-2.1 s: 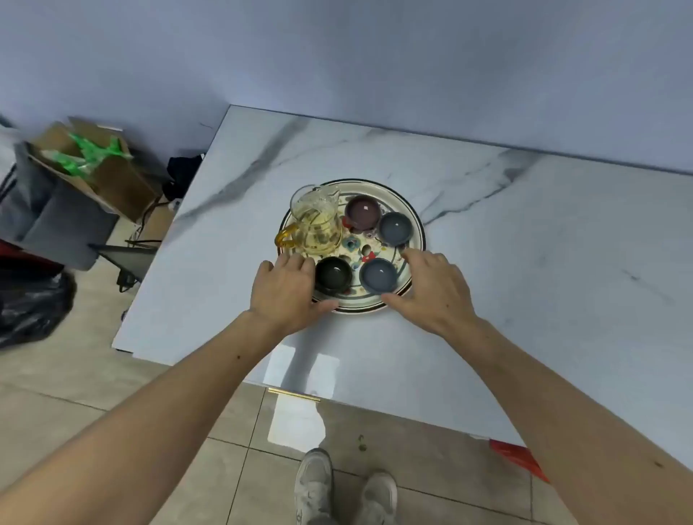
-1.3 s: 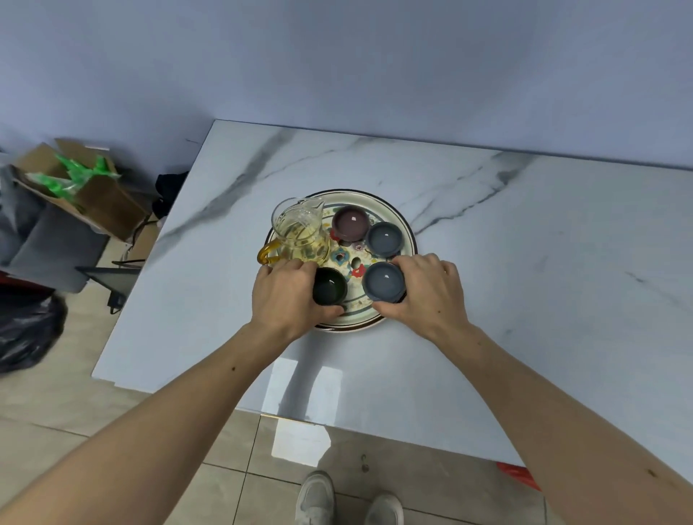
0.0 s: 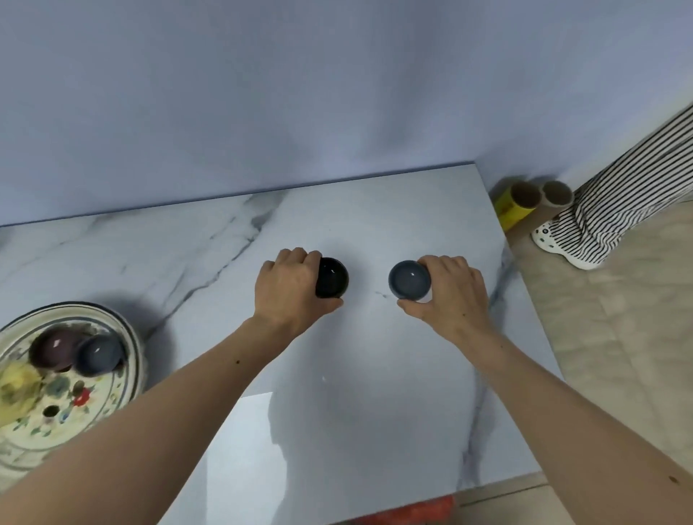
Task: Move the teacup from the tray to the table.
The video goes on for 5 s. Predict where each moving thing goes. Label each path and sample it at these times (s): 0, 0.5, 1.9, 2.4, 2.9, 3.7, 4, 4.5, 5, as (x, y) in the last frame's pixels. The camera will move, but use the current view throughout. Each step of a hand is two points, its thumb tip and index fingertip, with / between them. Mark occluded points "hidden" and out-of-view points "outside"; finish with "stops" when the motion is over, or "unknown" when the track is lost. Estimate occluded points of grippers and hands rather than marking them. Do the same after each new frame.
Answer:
dark green teacup: (330, 278) (358, 266) stops
blue-grey teacup: (409, 280) (423, 261) stops
maroon teacup: (56, 349) (56, 349) (56, 349) (56, 349) (56, 349) (73, 340) (85, 346) (181, 329) (313, 321)
blue-grey teacup: (99, 355) (99, 355) (99, 355) (99, 355) (99, 355) (109, 338) (144, 327) (250, 318) (381, 316)
left hand: (341, 297)/(317, 264) (365, 280)/(345, 260) (93, 373)/(95, 354) (33, 405)/(22, 386) (42, 396)/(12, 340) (75, 359)/(35, 338) (103, 359)/(56, 339) (188, 351)/(161, 317) (318, 344)/(297, 310)
right hand: (399, 301)/(419, 270) (417, 279)/(428, 250) (256, 311)/(243, 296) (148, 362)/(139, 347) (99, 386)/(106, 332) (105, 368)/(110, 321) (140, 353)/(147, 313) (245, 346)/(257, 304) (374, 341)/(389, 305)

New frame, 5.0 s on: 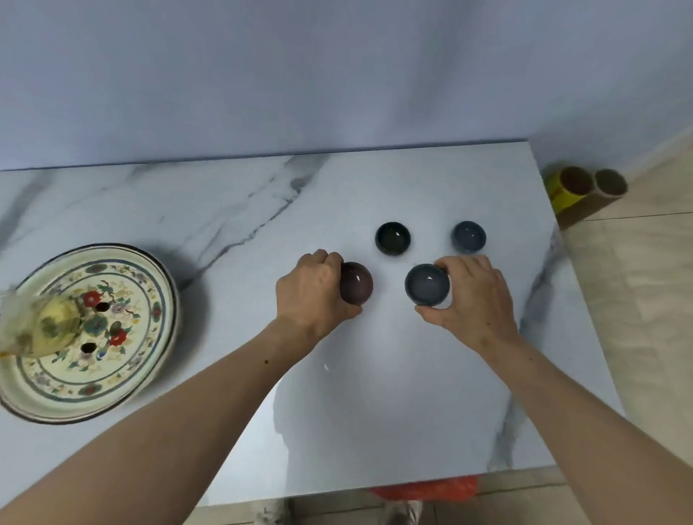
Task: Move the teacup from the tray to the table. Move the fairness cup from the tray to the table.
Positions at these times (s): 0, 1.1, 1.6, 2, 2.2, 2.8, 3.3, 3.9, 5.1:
maroon teacup: (354, 284) (407, 291) stops
blue-grey teacup: (427, 285) (476, 285) stops
glass fairness cup with amber handle: (39, 324) (39, 324) (39, 324) (39, 324) (39, 324) (39, 324) (39, 324) (54, 320) (263, 316)
left hand: (359, 307)/(338, 271) (416, 314)/(391, 279) (368, 300)/(349, 277) (222, 333)/(199, 315) (100, 381)/(86, 354) outside outside outside (183, 358)/(183, 331)
right hand: (418, 309)/(436, 274) (468, 306)/(482, 272) (448, 284)/(449, 251) (308, 284)/(304, 266) (199, 312)/(200, 290) (31, 342)/(44, 321) outside outside (253, 364)/(245, 389)

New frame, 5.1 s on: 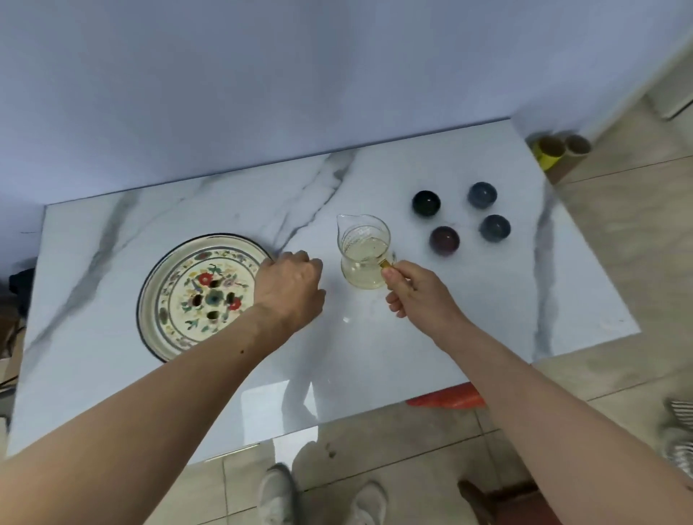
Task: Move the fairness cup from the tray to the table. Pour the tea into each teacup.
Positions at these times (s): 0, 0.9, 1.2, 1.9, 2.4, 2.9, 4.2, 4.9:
glass fairness cup with amber handle: (364, 253) (476, 178) (482, 176) (492, 161) (500, 153) (517, 170) (513, 168) (509, 164)
left hand: (321, 284)/(312, 270) (445, 194)/(434, 186) (453, 196)/(443, 191) (483, 195)/(469, 189) (479, 181)/(470, 171) (491, 210)/(482, 198) (483, 204)/(470, 194) (490, 205)/(472, 191)
right hand: (384, 268)/(383, 283) (515, 172)/(514, 191) (523, 163)/(522, 180) (537, 142)/(539, 157) (542, 135)/(543, 151) (553, 154)/(559, 168) (524, 160)/(533, 158) (517, 161)/(534, 155)

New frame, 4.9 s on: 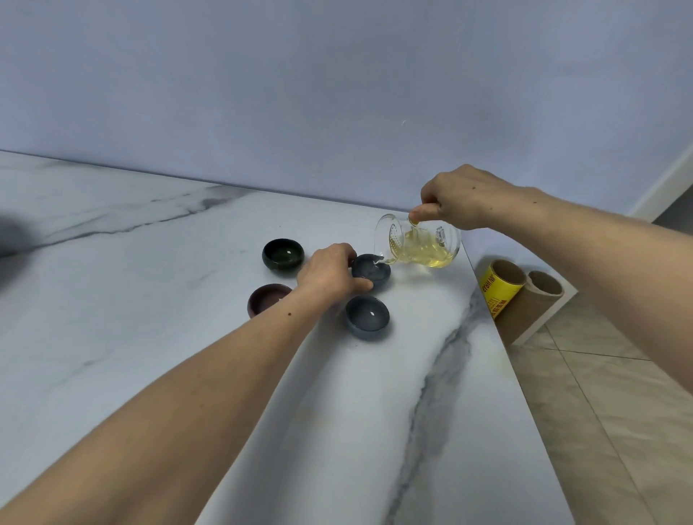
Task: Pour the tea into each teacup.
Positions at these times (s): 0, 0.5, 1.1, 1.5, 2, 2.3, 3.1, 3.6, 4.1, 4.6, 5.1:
glass fairness cup with amber handle: (417, 242) (418, 239) (415, 235) (422, 239) (435, 259) (435, 285) (427, 284) (432, 278) (428, 272) (424, 271) (437, 287)
left hand: (372, 284)/(357, 260) (371, 283)/(356, 260) (371, 283)/(355, 259) (369, 282)/(350, 255) (379, 310)/(344, 289) (387, 349)/(348, 309) (385, 340)/(349, 311) stops
right hand: (403, 215)/(433, 218) (404, 216)/(433, 215) (403, 212)/(431, 209) (415, 213)/(447, 221) (443, 222)/(466, 243) (434, 249)/(452, 262) (415, 258)/(444, 255) (418, 254)/(447, 245) (413, 247)/(445, 237) (410, 246)/(444, 237) (433, 254)/(459, 266)

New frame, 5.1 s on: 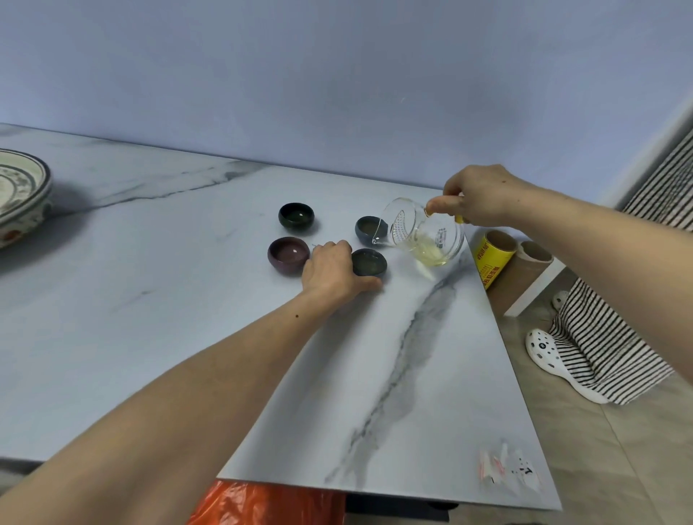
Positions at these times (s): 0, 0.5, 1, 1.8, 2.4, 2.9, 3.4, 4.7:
glass fairness cup with amber handle: (423, 233) (385, 185) (336, 179) (318, 179) (313, 178) (323, 176) (338, 179) (301, 212)
left hand: (381, 281)/(349, 260) (333, 214)/(303, 195) (299, 229)/(278, 201) (305, 233)/(287, 210) (306, 232)/(288, 211) (306, 232)/(286, 211) (295, 227)/(272, 203) (295, 272)/(277, 247)
right hand: (420, 204)/(442, 215) (383, 148)/(405, 161) (330, 157)/(352, 162) (308, 159)/(330, 150) (305, 156)/(323, 144) (317, 152)/(342, 148) (335, 151)/(359, 160) (292, 185)/(310, 169)

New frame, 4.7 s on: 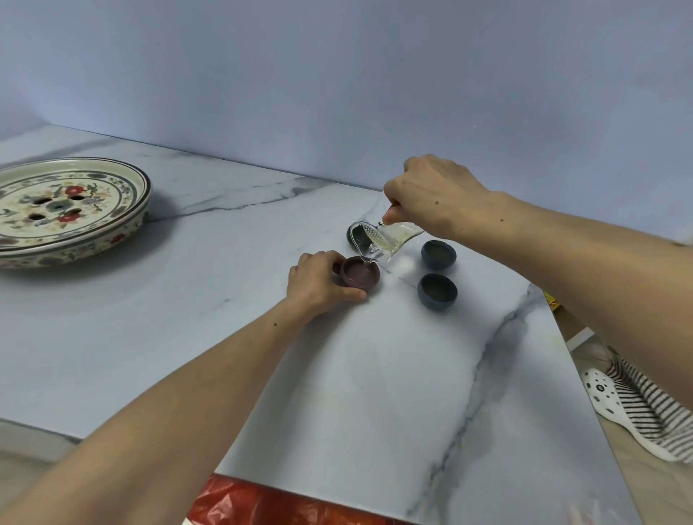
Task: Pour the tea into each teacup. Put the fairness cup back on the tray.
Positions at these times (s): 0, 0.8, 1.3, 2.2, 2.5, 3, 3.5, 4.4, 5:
glass fairness cup with amber handle: (386, 236) (379, 224) (376, 219) (375, 217) (377, 219) (387, 230) (411, 234) (370, 84) outside
left hand: (366, 292)/(348, 265) (367, 292)/(347, 265) (366, 292)/(348, 265) (366, 292)/(348, 265) (366, 292)/(348, 264) (366, 292)/(348, 265) (366, 292)/(345, 263) (337, 200)/(312, 193) outside
right hand: (381, 211)/(398, 196) (378, 210)/(397, 192) (381, 213)/(396, 193) (384, 221)/(399, 201) (385, 223)/(400, 203) (390, 223)/(411, 213) (414, 216)/(434, 224) (404, 60)/(416, 90) outside

